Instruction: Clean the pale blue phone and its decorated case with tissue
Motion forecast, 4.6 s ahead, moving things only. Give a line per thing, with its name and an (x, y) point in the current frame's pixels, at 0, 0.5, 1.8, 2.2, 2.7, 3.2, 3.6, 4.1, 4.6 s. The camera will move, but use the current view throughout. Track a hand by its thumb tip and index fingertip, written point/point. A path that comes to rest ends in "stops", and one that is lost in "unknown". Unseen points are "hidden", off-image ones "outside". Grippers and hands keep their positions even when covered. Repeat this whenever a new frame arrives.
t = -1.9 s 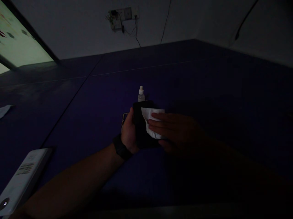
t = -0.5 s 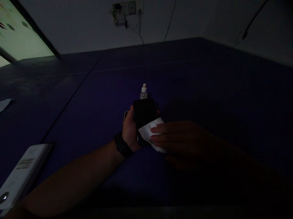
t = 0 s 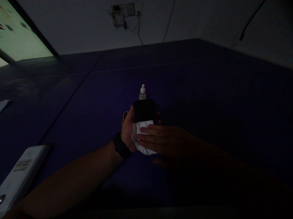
pale blue phone: (146, 119) (146, 118) (147, 120) (148, 120) (148, 124) (147, 125) (148, 126) stops
white tissue: (144, 137) (145, 133) (145, 137) (144, 136) (147, 127) (150, 119) (151, 117) (151, 114) (145, 122)
left hand: (133, 108)/(158, 114) (132, 107)/(157, 114) (136, 107)/(161, 114) (137, 108)/(161, 114) (134, 108)/(158, 112) (134, 109)/(155, 111) stops
right hand: (156, 162)/(142, 140) (154, 166)/(140, 142) (152, 161)/(138, 140) (153, 164)/(139, 140) (150, 158)/(140, 131) (150, 149)/(142, 123) (149, 145)/(143, 120) (147, 143)/(142, 118) (146, 150)/(139, 124)

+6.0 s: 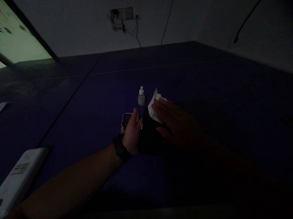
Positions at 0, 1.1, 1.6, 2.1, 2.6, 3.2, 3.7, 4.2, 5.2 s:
pale blue phone: (151, 130) (149, 128) (149, 128) (147, 127) (146, 123) (147, 126) (148, 126) (148, 122) (143, 121)
white tissue: (156, 106) (147, 120) (156, 109) (151, 115) (144, 129) (155, 112) (147, 121) (144, 132) (146, 137)
left hand: (137, 110)/(161, 111) (135, 109)/(156, 107) (135, 109)/(157, 108) (133, 109)/(155, 109) (133, 108)/(155, 111) (133, 109)/(154, 107) (134, 108)/(155, 110) (134, 108)/(157, 109) (127, 107)/(154, 112)
right hand: (154, 131)/(148, 108) (149, 143)/(141, 123) (153, 133)/(147, 114) (151, 140)/(144, 119) (150, 157)/(140, 131) (153, 138)/(146, 117) (149, 152)/(141, 126) (150, 159)/(139, 133) (159, 161)/(144, 139)

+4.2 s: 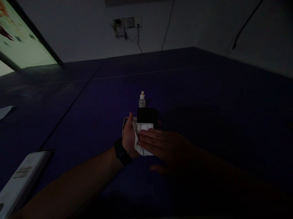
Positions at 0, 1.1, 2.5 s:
pale blue phone: (148, 128) (143, 126) (156, 143)
white tissue: (144, 138) (145, 143) (168, 136)
left hand: (134, 113)/(157, 114) (127, 112)/(153, 117) (169, 145)/(168, 120)
right hand: (149, 166)/(138, 139) (158, 168)/(144, 145) (184, 138)/(165, 136)

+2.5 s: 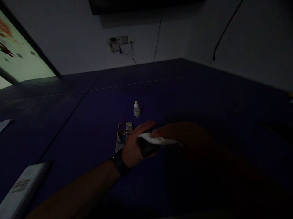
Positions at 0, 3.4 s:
right hand: (169, 140)/(154, 140) (163, 150)/(150, 145)

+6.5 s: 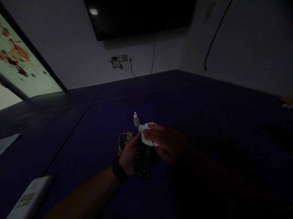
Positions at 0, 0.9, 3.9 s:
pale blue phone: (144, 155) (143, 147) (149, 144)
white tissue: (149, 134) (148, 151) (147, 134)
left hand: (141, 133)/(146, 137) (135, 130)/(144, 135) (145, 147)/(154, 143)
right hand: (155, 150)/(144, 142) (157, 161)/(145, 152) (158, 139)/(145, 134)

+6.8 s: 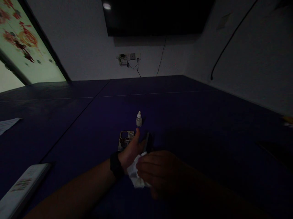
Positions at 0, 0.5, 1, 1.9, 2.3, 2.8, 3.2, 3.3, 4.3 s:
pale blue phone: (146, 148) (144, 147) (141, 154) (137, 142) (140, 146) (146, 156) (147, 162) (147, 162) hidden
white tissue: (138, 171) (138, 170) (144, 150) (164, 126) (164, 126) (148, 131) (141, 140) (141, 140) (145, 143)
left hand: (139, 129)/(144, 148) (142, 134)/(142, 154) (142, 131)/(144, 145) (124, 123)/(142, 123) (128, 125)/(147, 128) (134, 131)/(151, 137) (137, 134)/(149, 136) (137, 134)/(149, 137) unknown
right hand: (144, 186)/(138, 178) (142, 189)/(136, 179) (153, 159)/(141, 154) (172, 123)/(168, 128) (172, 123)/(168, 130) (159, 137)/(150, 132) (146, 162)/(139, 141) (145, 165)/(138, 141) (149, 177)/(142, 151)

